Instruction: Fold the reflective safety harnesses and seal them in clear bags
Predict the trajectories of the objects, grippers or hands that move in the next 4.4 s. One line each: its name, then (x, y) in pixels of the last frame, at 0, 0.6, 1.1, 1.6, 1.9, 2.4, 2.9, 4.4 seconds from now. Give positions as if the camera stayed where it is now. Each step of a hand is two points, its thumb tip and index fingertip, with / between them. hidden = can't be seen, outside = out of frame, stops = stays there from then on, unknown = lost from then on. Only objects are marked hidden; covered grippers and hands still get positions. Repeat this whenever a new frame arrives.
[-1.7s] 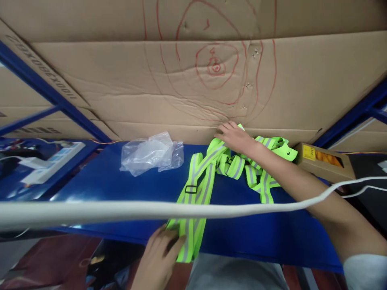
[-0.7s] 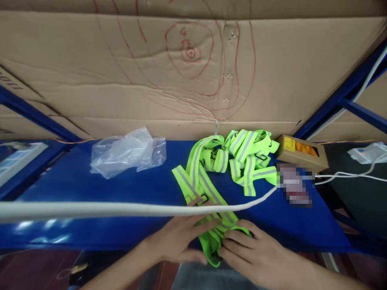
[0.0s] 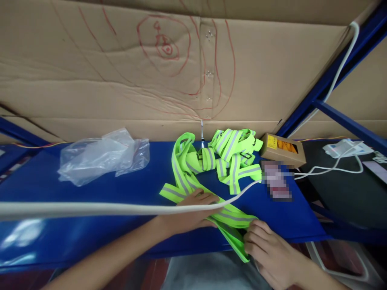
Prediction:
neon green reflective safety harness: (203, 199) (202, 200) (204, 201) (211, 200) (212, 199) (212, 208) (212, 205) (201, 204)
left hand: (217, 229)/(225, 209) (208, 231)/(223, 207) (223, 261)/(235, 234) (220, 221)/(225, 218) (214, 211)/(224, 200) (191, 207)/(199, 199) (185, 192)/(190, 195) (172, 193)/(174, 189)
right hand: (256, 262)/(245, 256) (242, 245)/(242, 244) (240, 266)/(242, 247) (261, 268)/(257, 259) (261, 264)/(264, 267) (263, 252)/(271, 261) (254, 248)/(260, 255) (251, 240)/(258, 247)

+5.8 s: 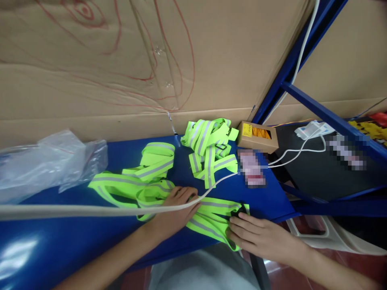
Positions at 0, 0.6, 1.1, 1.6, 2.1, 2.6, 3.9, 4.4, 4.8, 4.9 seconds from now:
neon green reflective safety harness: (169, 198) (167, 199) (169, 201) (168, 200) (170, 202) (176, 201) (175, 201) (177, 203) (182, 212) (182, 217)
left hand: (197, 203)/(198, 202) (195, 202)/(196, 199) (190, 200)/(194, 199) (193, 201)/(194, 200) (191, 199)/(193, 199) (197, 209)/(205, 200) (198, 219)/(208, 203) (193, 213)/(206, 198) (186, 211)/(198, 195) (185, 212)/(195, 193)
right hand: (241, 240)/(229, 235) (241, 238)/(235, 235) (235, 251)/(229, 249) (214, 256)/(219, 235) (222, 257)/(207, 231) (216, 254)/(215, 242) (187, 246)/(183, 229) (198, 263)/(187, 218) (201, 265)/(191, 233) (204, 271)/(194, 241)

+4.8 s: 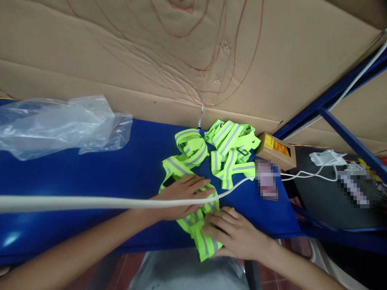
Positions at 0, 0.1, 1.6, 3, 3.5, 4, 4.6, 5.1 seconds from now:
neon green reflective safety harness: (197, 205) (196, 210) (184, 214) (180, 235) (185, 231) (182, 225) (184, 223) (183, 227)
left hand: (201, 205)/(215, 193) (200, 206)/(212, 190) (193, 205)/(202, 199) (185, 210)/(198, 201) (190, 204)/(200, 192) (190, 203)/(201, 194) (163, 249)/(165, 233) (165, 254)/(162, 240)
right hand: (209, 261)/(203, 228) (213, 268)/(205, 236) (198, 255)/(189, 222) (193, 272)/(181, 252) (187, 229)/(183, 219) (195, 248)/(184, 228) (195, 242)/(184, 229) (198, 240)/(184, 224)

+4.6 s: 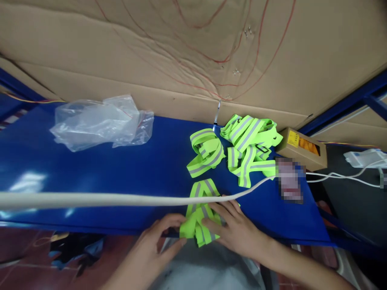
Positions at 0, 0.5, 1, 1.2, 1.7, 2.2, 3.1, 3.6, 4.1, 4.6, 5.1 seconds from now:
neon green reflective safety harness: (201, 216) (201, 219) (204, 215) (205, 212) (205, 224) (211, 227) (216, 226) (216, 230) (249, 214) (225, 239) (230, 217)
clear plastic zip bag: hidden hidden hidden hidden hidden hidden hidden (81, 124) (68, 128) (196, 180) (194, 185)
left hand: (182, 237)/(184, 222) (185, 242)/(181, 229) (180, 252)/(189, 239) (182, 248)/(202, 242) (191, 235)/(200, 217) (214, 237)/(215, 208) (230, 263)/(209, 215) (175, 237)/(196, 197) (124, 105)/(104, 122) (190, 223)/(192, 222) (200, 230)/(209, 230)
right hand: (212, 234)/(201, 221) (214, 233)/(201, 217) (213, 228)/(205, 209) (212, 229)/(205, 209) (214, 232)/(201, 225) (210, 237)/(210, 208) (213, 240)/(202, 218) (227, 235)/(210, 225) (246, 219)/(253, 202) (216, 221)/(209, 226) (225, 206)/(218, 198)

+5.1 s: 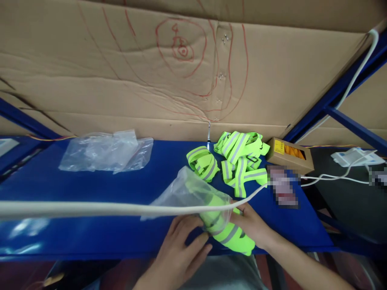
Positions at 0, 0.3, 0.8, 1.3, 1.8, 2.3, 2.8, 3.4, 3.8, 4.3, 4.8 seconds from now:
neon green reflective safety harness: (227, 228) (216, 231) (212, 220) (208, 207) (202, 200) (203, 198) (204, 197) (201, 222) (210, 202) (205, 219) (208, 223)
clear plastic zip bag: (189, 198) (183, 185) (192, 184) (200, 193) (201, 191) (207, 203) (207, 201) (201, 224) (208, 195) (206, 207) (211, 214)
left hand: (200, 246)/(209, 244) (165, 233)/(172, 192) (204, 213)/(186, 188) (217, 219)/(211, 205) (205, 212)/(204, 199) (220, 224)/(221, 209) (221, 225)/(222, 214) (191, 241)/(189, 273) (209, 185)/(210, 180) (211, 187)/(205, 191) (212, 189)/(210, 191)
right hand: (220, 216)/(215, 211) (213, 221)/(207, 217) (211, 211)/(215, 211) (213, 204)/(228, 189) (217, 216)/(219, 191) (215, 208)/(221, 202) (213, 215)/(220, 215) (225, 225)/(222, 213) (224, 186)/(228, 189) (225, 187)/(229, 192) (220, 191)/(223, 196)

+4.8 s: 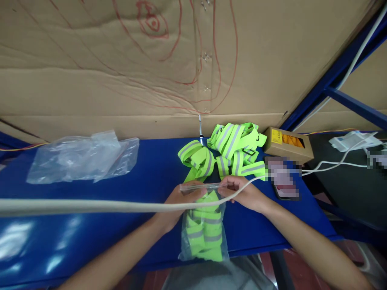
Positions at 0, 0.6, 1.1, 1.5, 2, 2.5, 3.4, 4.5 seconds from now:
neon green reflective safety harness: (204, 228) (204, 227) (206, 231) (207, 230) (206, 231) (209, 238) (212, 235) (214, 236)
clear plastic zip bag: (204, 224) (204, 223) (205, 227) (206, 226) (206, 227) (208, 233) (211, 232) (212, 232)
left hand: (207, 190)/(206, 192) (207, 193)/(205, 192) (210, 196)/(208, 195) (208, 194)/(204, 195) (210, 195)/(207, 196) (214, 201)/(212, 198) (210, 194)/(214, 196) (212, 197)/(215, 192)
right hand: (216, 190)/(220, 195) (220, 189)/(226, 192) (217, 193)/(222, 194) (219, 189)/(223, 194) (217, 196)/(220, 195) (215, 201)/(219, 198) (215, 197)/(220, 197) (219, 194)/(220, 197)

